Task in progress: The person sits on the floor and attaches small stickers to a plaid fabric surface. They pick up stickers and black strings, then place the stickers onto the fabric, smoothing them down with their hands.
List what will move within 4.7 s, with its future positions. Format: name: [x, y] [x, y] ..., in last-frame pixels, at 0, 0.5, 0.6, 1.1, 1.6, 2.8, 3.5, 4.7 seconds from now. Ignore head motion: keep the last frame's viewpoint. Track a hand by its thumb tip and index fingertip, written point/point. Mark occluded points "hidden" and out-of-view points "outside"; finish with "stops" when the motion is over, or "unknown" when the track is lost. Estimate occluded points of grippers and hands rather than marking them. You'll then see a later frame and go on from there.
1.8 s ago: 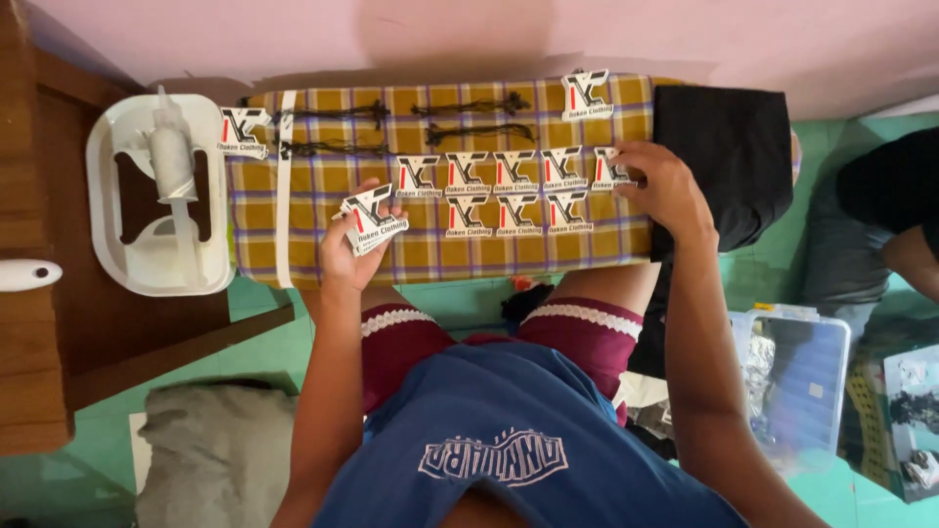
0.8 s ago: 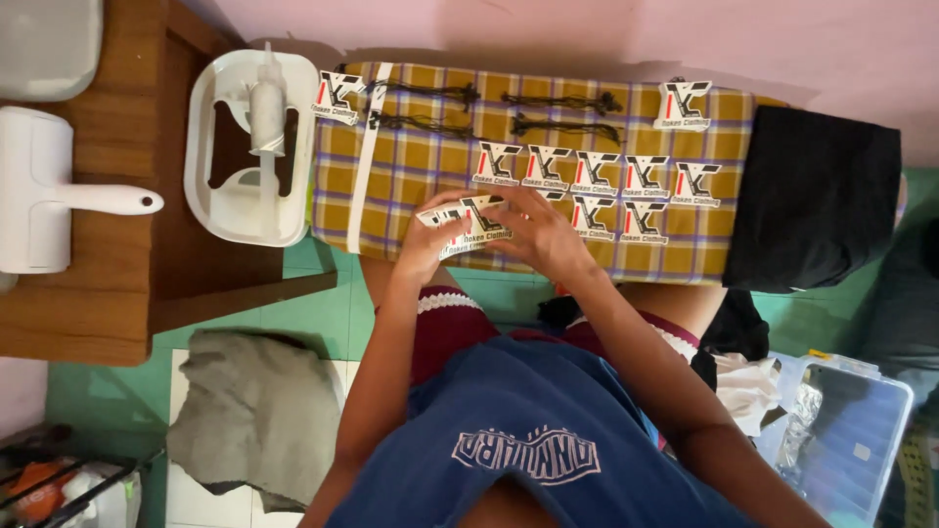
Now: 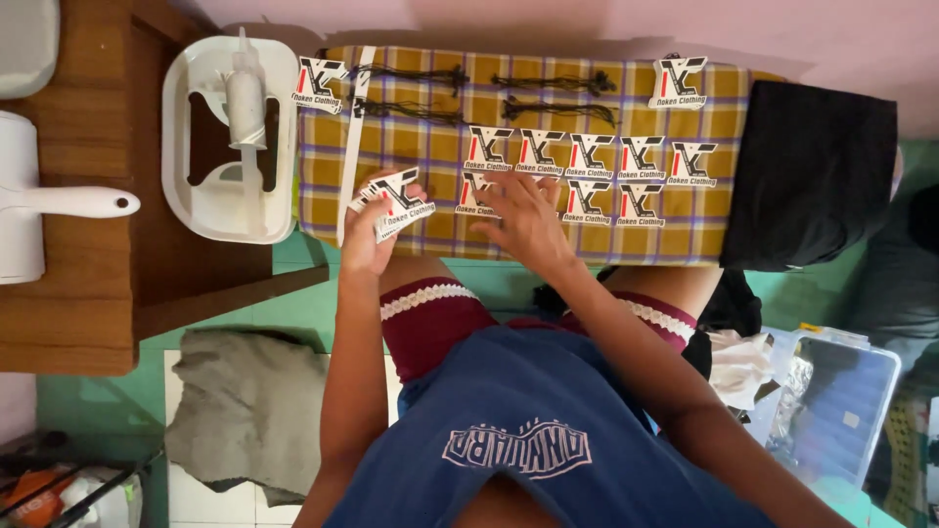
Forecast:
stack of logo stickers: [396, 202] [484, 239] [495, 237] [462, 219] [485, 221] [442, 244] [330, 170] [344, 173]
white logo sticker: hidden [514, 236] [528, 235] [687, 211] stops
left hand: [396, 200]/[387, 170] [512, 241]/[509, 206] [524, 233]/[518, 199] [444, 190]/[475, 185] [486, 203]/[493, 193] [438, 240]/[441, 193] [293, 223]/[301, 226] [405, 225]/[408, 245]
right hand: [469, 227]/[472, 195] [510, 261]/[516, 221] [526, 260]/[535, 222] [688, 234]/[692, 208] [554, 264]/[561, 182] [445, 278]/[452, 218] [340, 201]/[327, 161] [549, 105]/[553, 106]

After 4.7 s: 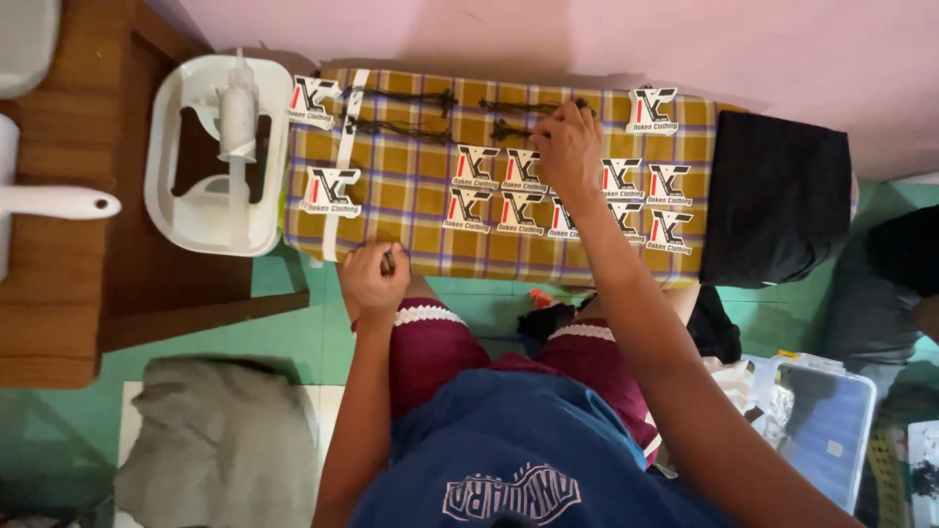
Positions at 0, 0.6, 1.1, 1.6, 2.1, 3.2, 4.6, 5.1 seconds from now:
bundle of black strings: [528, 133] [569, 195] [534, 304] [532, 308] [515, 312] [504, 302] [520, 299] [538, 288]
left hand: [392, 243]/[395, 264] [413, 275]/[406, 267] [548, 317]/[542, 288] [523, 312]/[533, 305] [513, 316]/[520, 316] [506, 305]/[511, 302] [509, 297]/[505, 298] [524, 319]/[551, 331]
right hand: [533, 133]/[537, 134] [582, 186]/[585, 192] [534, 313]/[533, 306] [542, 316]/[539, 312] [522, 319]/[522, 319] [513, 308]/[513, 303] [539, 306]/[538, 303] [538, 302]/[535, 297]

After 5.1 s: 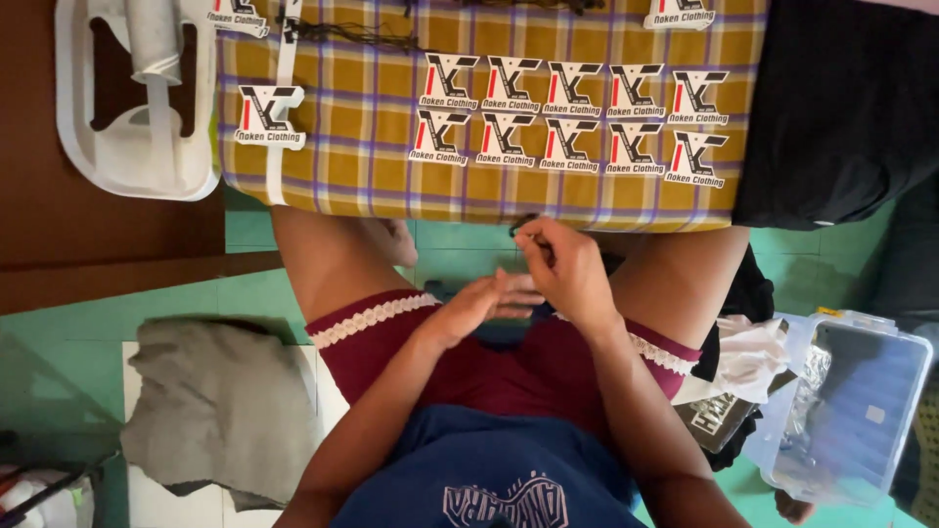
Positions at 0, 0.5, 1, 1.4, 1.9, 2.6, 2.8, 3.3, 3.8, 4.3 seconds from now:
bundle of black strings: [522, 227] [485, 237] [522, 125] [525, 130] [536, 139] [504, 177] [445, 157] [432, 165] [479, 139] [482, 159]
single black string: hidden hidden hidden hidden [620, 96] [772, 133] [761, 127] [678, 135] stops
left hand: [505, 266]/[542, 281] [463, 209]/[481, 220] [521, 97]/[538, 120] [519, 114]/[533, 127] [530, 121]/[539, 143] [500, 193]/[500, 220] [451, 179]/[459, 178] [425, 139]/[432, 169] [491, 141]/[503, 158] [491, 153]/[498, 166]
right hand: [521, 244]/[519, 238] [496, 258]/[499, 258] [562, 84]/[561, 88] [520, 114]/[528, 107] [642, 90]/[632, 102] [785, 120]/[799, 131] [790, 116]/[800, 129] [701, 143]/[697, 131] [523, 145]/[526, 137] [491, 153]/[499, 140]

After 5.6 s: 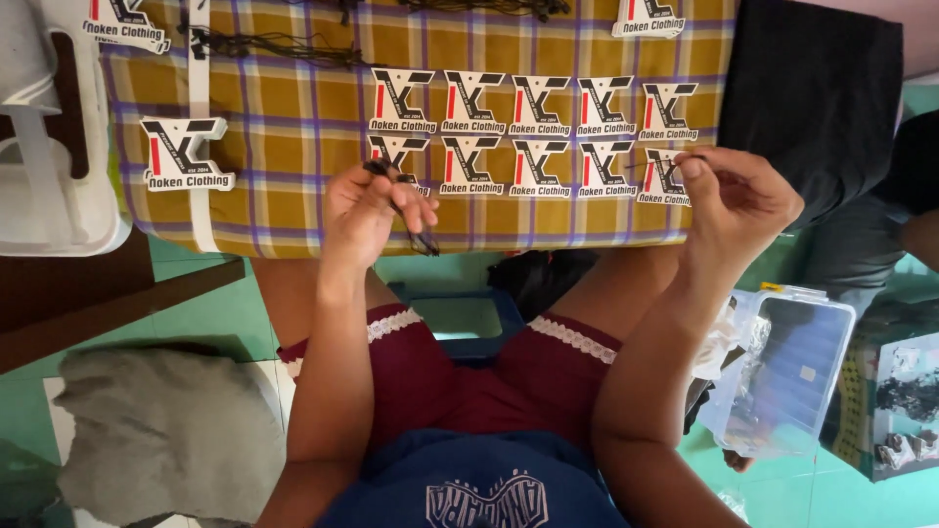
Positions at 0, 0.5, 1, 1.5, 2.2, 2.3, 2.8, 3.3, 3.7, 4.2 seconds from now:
bundle of black strings: [402, 205] [403, 202] [459, 192] [442, 195] [374, 203] [373, 198] stops
single black string: [656, 161] [610, 161] stops
single black string: hidden hidden hidden [514, 175] [576, 177] [556, 177] [524, 166] [478, 195] [504, 191] [527, 175]
left hand: [386, 190]/[405, 202] [390, 179]/[405, 202] [468, 202]/[479, 223] [450, 201]/[463, 230] [352, 177]/[382, 192] [349, 172]/[379, 187] [352, 161]/[384, 181] stops
right hand: [688, 149]/[697, 153] [621, 161]/[622, 157] [494, 194]/[496, 178] [543, 154]/[527, 173] [603, 186]/[612, 176] [597, 168]/[593, 167] [563, 148]/[553, 146] [509, 194]/[511, 189] [522, 185]/[525, 186] [523, 189]/[532, 160]

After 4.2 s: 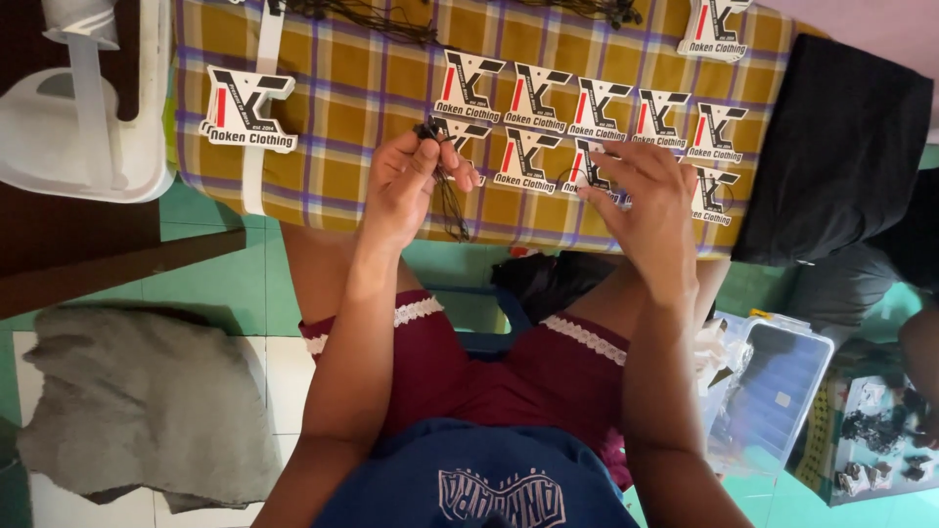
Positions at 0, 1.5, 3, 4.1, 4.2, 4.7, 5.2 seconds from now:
bundle of black strings: [445, 179] [432, 181] [451, 172] [389, 171] [382, 170] stops
single black string: hidden [607, 196] hidden [518, 165] stops
single black string: hidden hidden hidden [515, 207] [481, 246] [445, 159] [437, 183]
left hand: [432, 142]/[454, 168] [429, 152]/[458, 166] [468, 165]/[479, 187] [371, 131]/[408, 148] [357, 126]/[396, 144] [342, 118]/[381, 131] [353, 119]/[394, 134]
right hand: [579, 191]/[591, 163] [620, 198]/[637, 196] [477, 170]/[476, 147] [536, 224]/[540, 213] [501, 248]/[506, 240] [475, 138]/[475, 136] [449, 167]/[446, 163]

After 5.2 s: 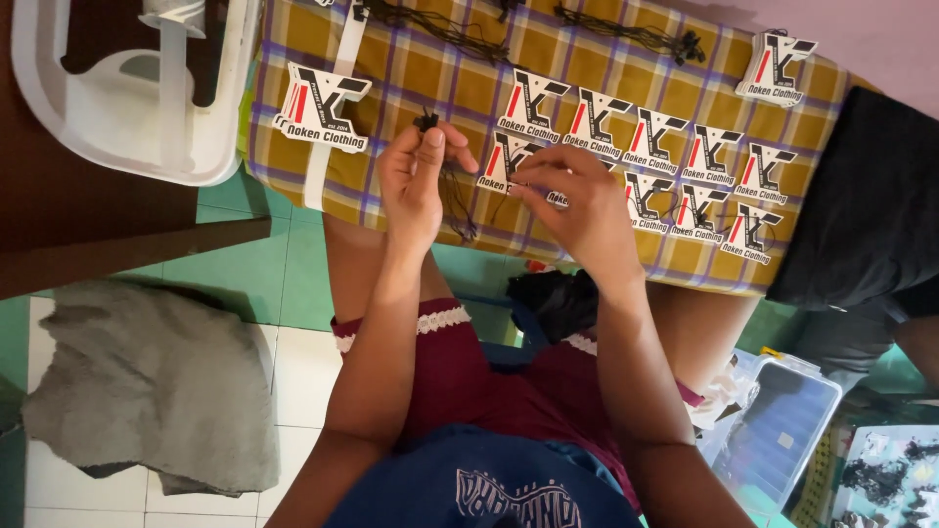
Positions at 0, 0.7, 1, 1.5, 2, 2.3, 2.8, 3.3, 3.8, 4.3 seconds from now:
bundle of black strings: [446, 175] [486, 176] [489, 184] [427, 171] [441, 170] [459, 157] [477, 169] [473, 192] [473, 189] [483, 183]
single black string: hidden hidden [596, 122] [577, 56] [517, 84] stops
single black string: hidden hidden hidden hidden hidden hidden [497, 138] [722, 68] [627, 82] [614, 91]
left hand: [431, 129]/[464, 147] [487, 170]/[503, 196] [495, 180]/[509, 199] [407, 129]/[436, 146] [445, 146]/[472, 162] [472, 149]/[500, 174] [482, 164]/[498, 196] [484, 172]/[498, 200] [481, 163]/[493, 192] [490, 157]/[506, 196]
right hand: [513, 183]/[510, 179] [500, 166]/[505, 160] [645, 97]/[642, 108] [603, 35]/[604, 42] [538, 82]/[536, 78] [485, 124]/[477, 115] [506, 128]/[501, 128] [803, 33]/[791, 45] [651, 75]/[637, 77] [552, 128]/[549, 118]

